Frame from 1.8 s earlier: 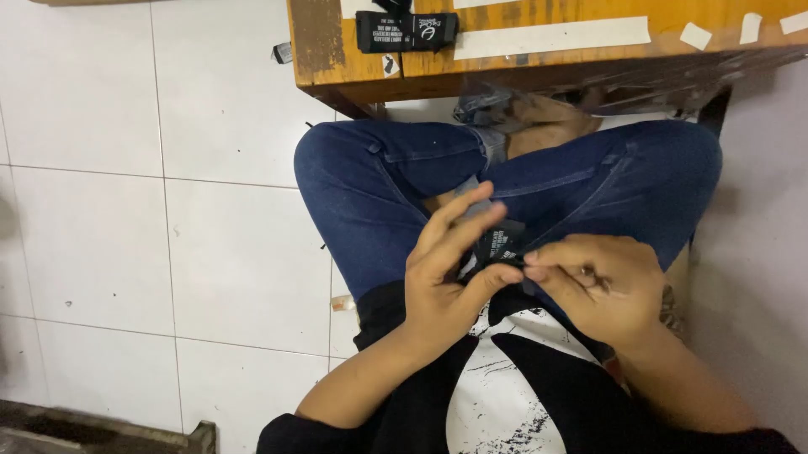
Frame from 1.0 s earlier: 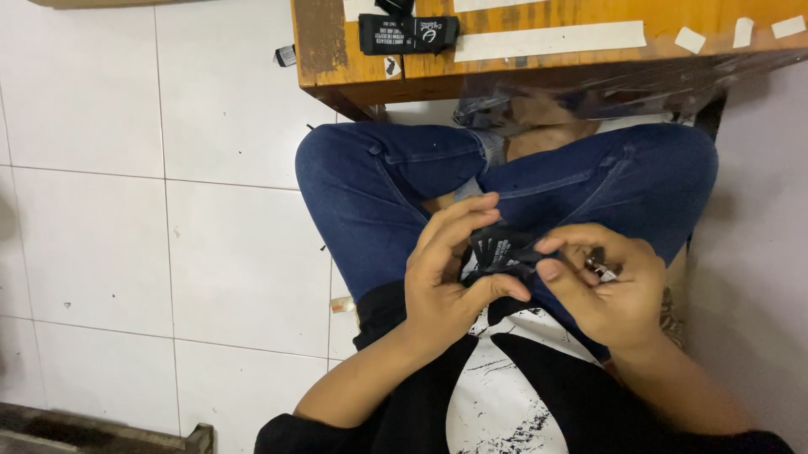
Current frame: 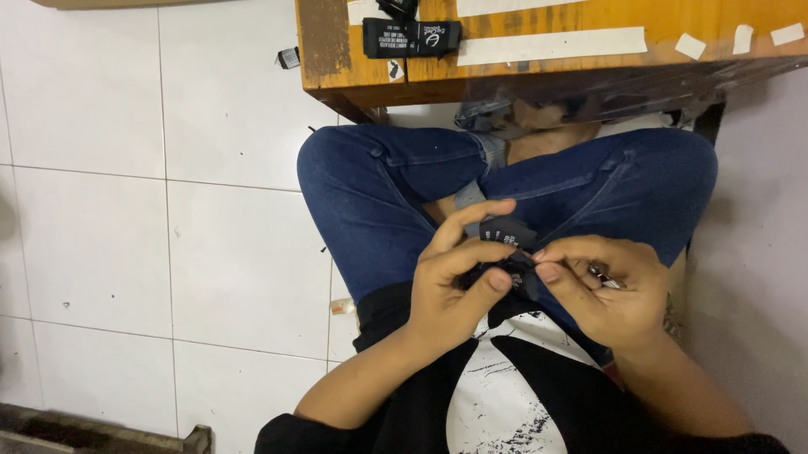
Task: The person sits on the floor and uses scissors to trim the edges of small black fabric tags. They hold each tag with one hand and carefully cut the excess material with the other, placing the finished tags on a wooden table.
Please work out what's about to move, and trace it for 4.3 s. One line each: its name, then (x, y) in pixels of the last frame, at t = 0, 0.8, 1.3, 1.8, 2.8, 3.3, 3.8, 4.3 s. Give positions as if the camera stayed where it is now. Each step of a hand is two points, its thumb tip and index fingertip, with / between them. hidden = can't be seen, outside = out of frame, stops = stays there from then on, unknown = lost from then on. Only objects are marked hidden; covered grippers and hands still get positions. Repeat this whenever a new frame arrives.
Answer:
small black thread snips: (601, 275) (606, 250) (596, 250) (595, 249) (607, 250) (553, 272) (550, 273) (546, 272)
left hand: (509, 274)/(521, 258) (526, 266)/(529, 251) (518, 263)/(526, 255) (523, 267)/(526, 256) (518, 270)/(518, 255) stops
right hand: (539, 266)/(542, 257) (551, 251)/(542, 253) (545, 255)/(535, 247) (536, 262)/(540, 264) (619, 273)/(562, 266) (567, 257)/(561, 307) (563, 259)/(563, 311) (556, 255)/(570, 310)

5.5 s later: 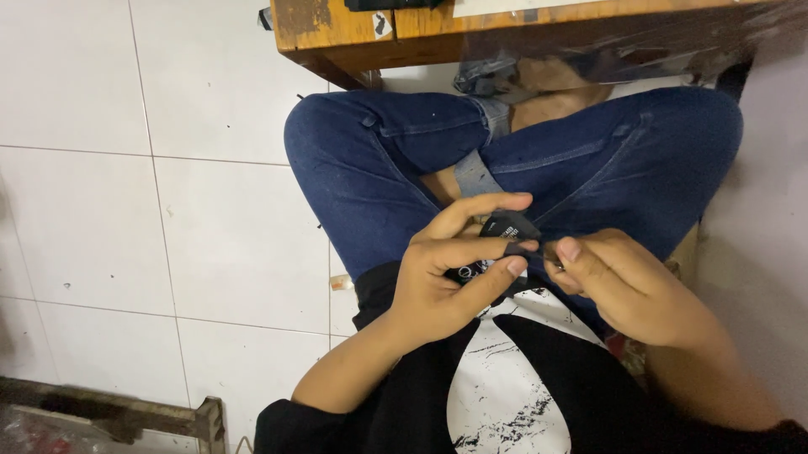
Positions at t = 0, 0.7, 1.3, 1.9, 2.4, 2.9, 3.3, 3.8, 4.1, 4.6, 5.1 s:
black fabric tag bundle: (509, 235) (512, 237) (516, 249) stops
left hand: (521, 261)/(534, 246) (529, 264)/(539, 245) (525, 265)/(539, 243) (527, 263)/(538, 242) (527, 257)/(538, 232) (523, 254)/(539, 229) (522, 254)/(538, 233) (521, 254)/(535, 241) (520, 255)/(534, 245) stops
right hand: (559, 243)/(584, 294) (555, 237)/(582, 293) (555, 236)/(584, 291) (553, 235)/(582, 289) (554, 234)/(579, 288) (554, 232)/(577, 287) (553, 234)/(578, 289) (551, 233)/(578, 290) stops

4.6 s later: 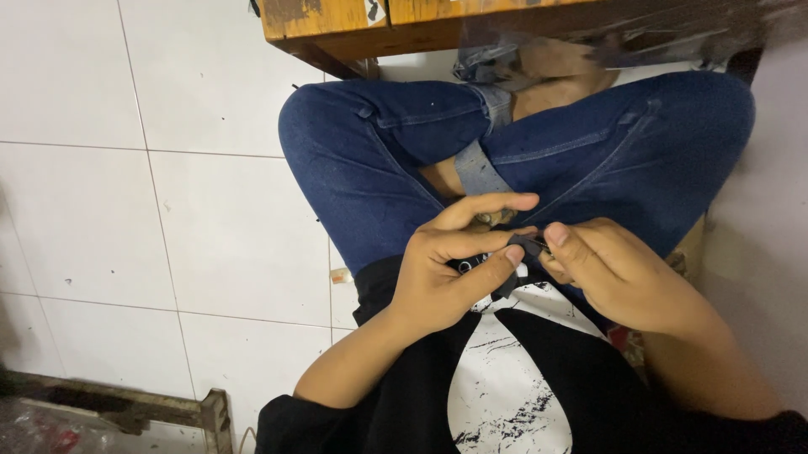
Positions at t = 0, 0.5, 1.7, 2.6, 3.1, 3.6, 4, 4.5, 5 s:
black fabric tag bundle: (518, 242) (517, 242) (516, 240) (517, 241) (517, 242) (517, 244) (516, 244) (504, 222) (505, 220)
small black thread snips: (544, 246) (544, 247) (541, 244) (539, 245) (537, 246) (540, 248) (538, 246) (622, 201) (612, 249)
left hand: (521, 252)/(535, 242) (521, 252)/(534, 245) (518, 249)/(533, 241) (518, 250)/(533, 235) (518, 252)/(533, 237) (519, 253)/(534, 238) (518, 251)/(533, 245) (515, 228)/(527, 221) (523, 244)/(535, 249)
right hand: (548, 228)/(579, 282) (548, 231)/(578, 279) (546, 231)/(576, 279) (543, 230)/(573, 279) (540, 230)/(572, 280) (541, 231)/(578, 281) (538, 232)/(577, 277) (682, 220)/(572, 209) (532, 225)/(540, 215)

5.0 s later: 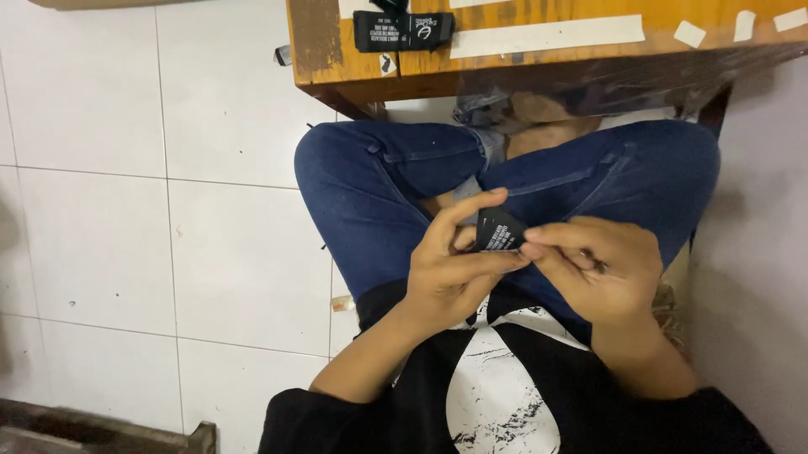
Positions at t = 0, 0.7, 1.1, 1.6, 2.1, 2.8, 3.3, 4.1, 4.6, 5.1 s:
black fabric tag bundle: (499, 235) (515, 253) (516, 258) (516, 256) (507, 253) (487, 248) (491, 248) (487, 243) stops
small black thread snips: (592, 261) (598, 259) (595, 295) (596, 272) (596, 257) (562, 249) (542, 249) (532, 243) stops
left hand: (514, 256)/(524, 258) (528, 262)/(553, 269) (545, 287)/(517, 254) (537, 265)/(537, 257) (537, 256)/(539, 254) (515, 251)/(513, 242) (513, 249)/(513, 249) (504, 242)/(493, 255) stops
right hand: (523, 241)/(529, 231) (536, 242)/(543, 228) (551, 241)/(543, 250) (541, 251)/(548, 230) (544, 250)/(547, 241) (578, 229)/(557, 278) (551, 240)/(559, 285) (545, 235)/(559, 281) (543, 235)/(558, 278) (543, 234)/(553, 278)

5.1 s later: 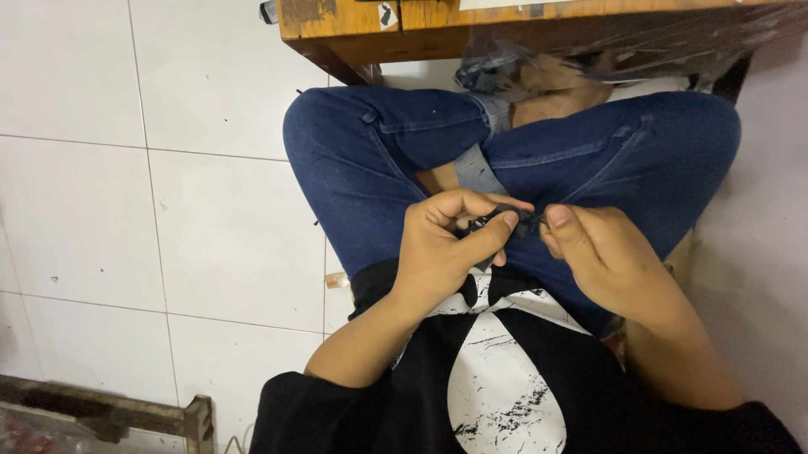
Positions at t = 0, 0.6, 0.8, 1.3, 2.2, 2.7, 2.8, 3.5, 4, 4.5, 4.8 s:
black fabric tag bundle: (496, 218) (501, 220) (500, 221) (502, 220) (495, 220) (493, 219) (494, 219) (495, 228) (487, 190) (465, 180) (466, 182)
small black thread snips: (539, 219) (594, 208) (595, 209) (595, 209) (537, 220) (535, 219) (538, 221) (528, 219) (553, 163) (534, 145) (518, 155)
left hand: (514, 218)/(503, 232) (516, 222)/(515, 232) (515, 225)/(518, 226) (520, 227)/(515, 227) (514, 224)/(514, 219) (513, 223)/(513, 219) (512, 223)/(513, 220) (518, 231)/(518, 228) (506, 194)/(497, 182) (476, 164)/(479, 160) (487, 180)/(487, 176)
right hand: (554, 212)/(562, 259) (531, 221)/(537, 205) (542, 207)/(540, 206) (542, 209)/(541, 216) (551, 209)/(550, 256) (549, 208)/(553, 258) (556, 205)/(556, 257) (537, 211)/(550, 258) (510, 162)/(514, 158) (505, 139)/(498, 137) (483, 173)/(486, 160)

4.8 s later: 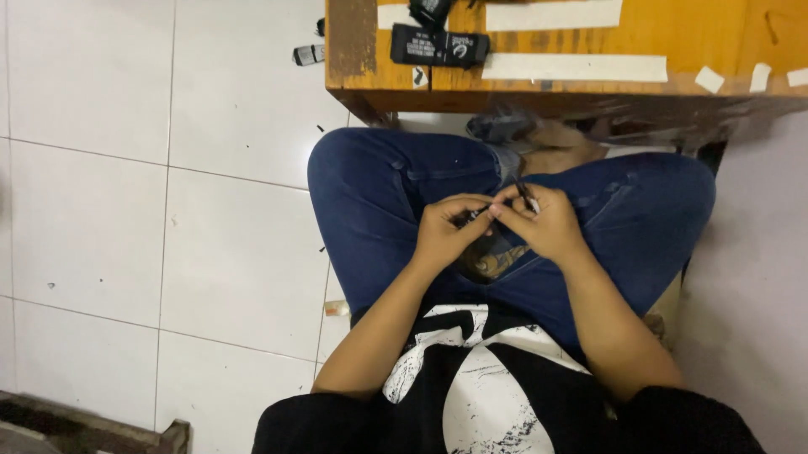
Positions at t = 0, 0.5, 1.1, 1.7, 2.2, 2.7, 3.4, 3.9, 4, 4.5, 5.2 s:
black fabric tag bundle: (477, 217) (538, 47) outside outside outside outside outside outside outside outside outside
small black thread snips: (525, 197) (681, 65) outside outside outside outside hidden hidden hidden hidden outside
left hand: (497, 217)/(497, 213) (580, 40)/(583, 41) outside outside outside outside outside outside outside outside outside
right hand: (493, 211)/(496, 199) (628, 67)/(617, 67) outside outside outside outside outside outside outside outside outside

